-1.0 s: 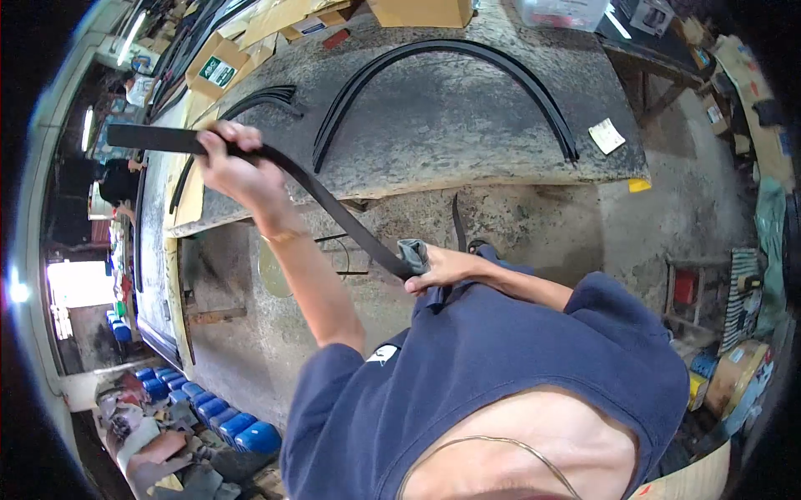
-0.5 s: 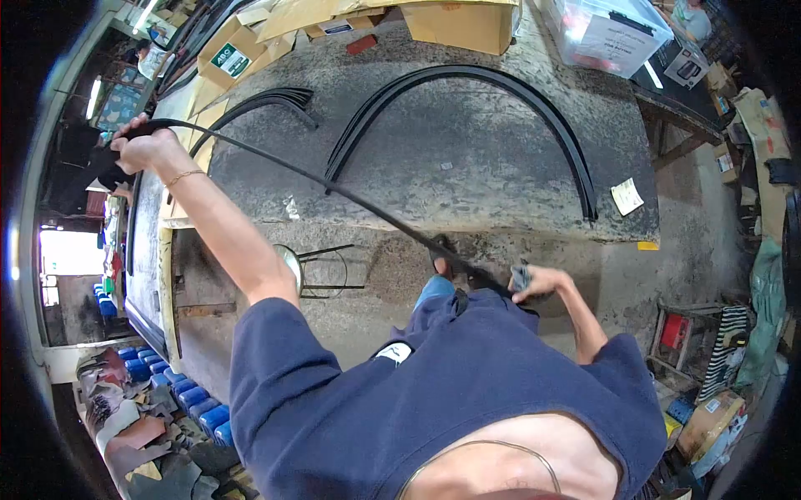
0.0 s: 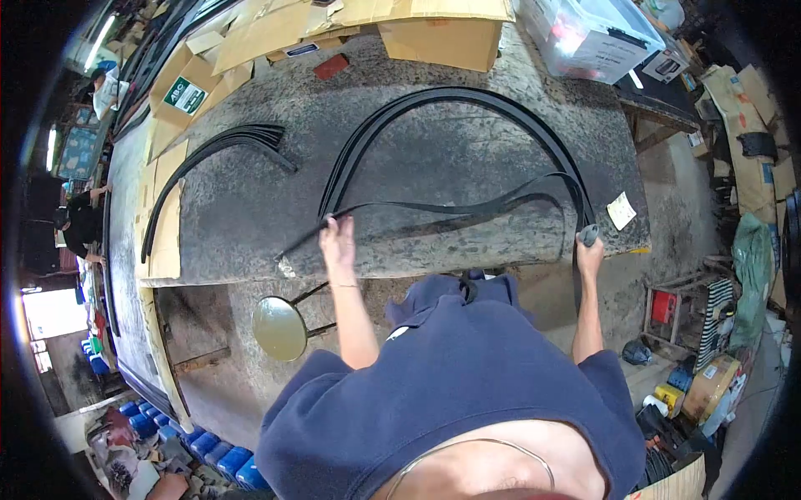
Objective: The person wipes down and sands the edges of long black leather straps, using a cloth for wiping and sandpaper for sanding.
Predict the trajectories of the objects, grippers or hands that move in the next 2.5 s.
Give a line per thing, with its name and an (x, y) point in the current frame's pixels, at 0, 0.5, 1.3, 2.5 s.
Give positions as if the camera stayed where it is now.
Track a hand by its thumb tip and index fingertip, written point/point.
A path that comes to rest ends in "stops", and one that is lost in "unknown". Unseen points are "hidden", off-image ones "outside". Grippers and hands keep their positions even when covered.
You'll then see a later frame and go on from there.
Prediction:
long black leather strap: (466, 210) (454, 147) (466, 102) (500, 106)
grey wiping cloth: (588, 234) (560, 193) (552, 187) (593, 249)
left hand: (329, 221)/(333, 219) (355, 220)/(366, 217) (357, 195)/(350, 201) (426, 218)/(415, 206)
right hand: (580, 235)/(584, 236) (559, 198)/(560, 192) (556, 197)/(560, 186) (593, 254)/(599, 251)

